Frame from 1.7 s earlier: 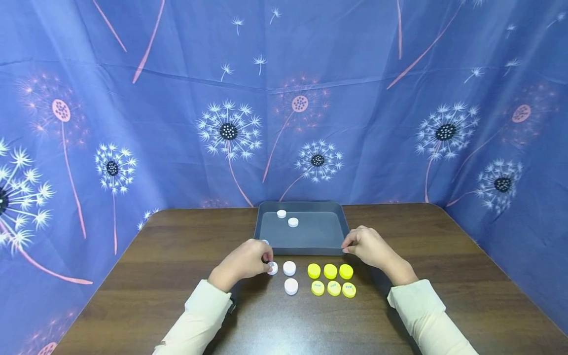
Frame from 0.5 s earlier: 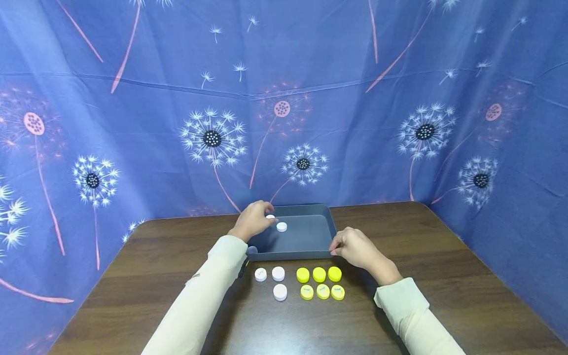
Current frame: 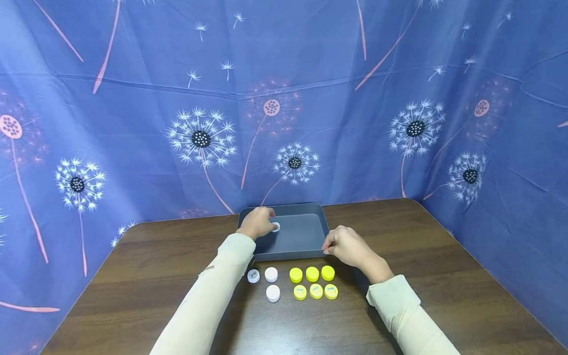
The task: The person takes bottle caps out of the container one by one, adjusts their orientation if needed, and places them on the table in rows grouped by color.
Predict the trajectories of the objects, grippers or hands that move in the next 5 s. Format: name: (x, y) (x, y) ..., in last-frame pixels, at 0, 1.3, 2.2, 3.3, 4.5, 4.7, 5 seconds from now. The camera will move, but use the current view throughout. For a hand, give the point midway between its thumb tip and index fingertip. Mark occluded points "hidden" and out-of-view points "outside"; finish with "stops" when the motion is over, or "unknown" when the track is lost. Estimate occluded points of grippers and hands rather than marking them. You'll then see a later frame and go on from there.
white bottle cap with green label: (276, 227) (276, 226) (260, 242) (256, 291) stops
left hand: (281, 223) (280, 227) (267, 248) (257, 300) (257, 299) (257, 294) (256, 273)

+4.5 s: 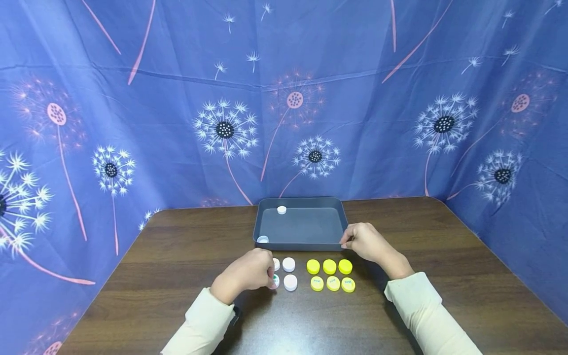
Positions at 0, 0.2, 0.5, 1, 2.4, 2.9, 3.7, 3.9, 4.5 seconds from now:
translucent white bottle cap: (263, 240) (263, 240) (263, 240) (263, 240) hidden (271, 229) (271, 230) (269, 233) (263, 252)
left hand: (276, 288) (276, 284) (275, 263) (271, 232) (270, 241) (280, 232) (282, 231) (278, 237) (268, 259)

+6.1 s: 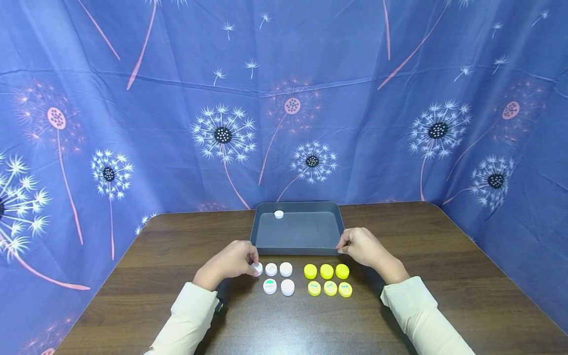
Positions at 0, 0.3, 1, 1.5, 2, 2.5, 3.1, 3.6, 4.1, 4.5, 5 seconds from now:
white bottle cap: (279, 214) (279, 214) (279, 214) (279, 214) (282, 215) (280, 216) (279, 216) (274, 218) (257, 246) (253, 269) (256, 282)
left hand: (261, 271) (267, 253) (280, 217) (283, 219) (289, 219) (285, 220) (285, 221) (280, 222) (263, 255) (258, 275) (257, 289)

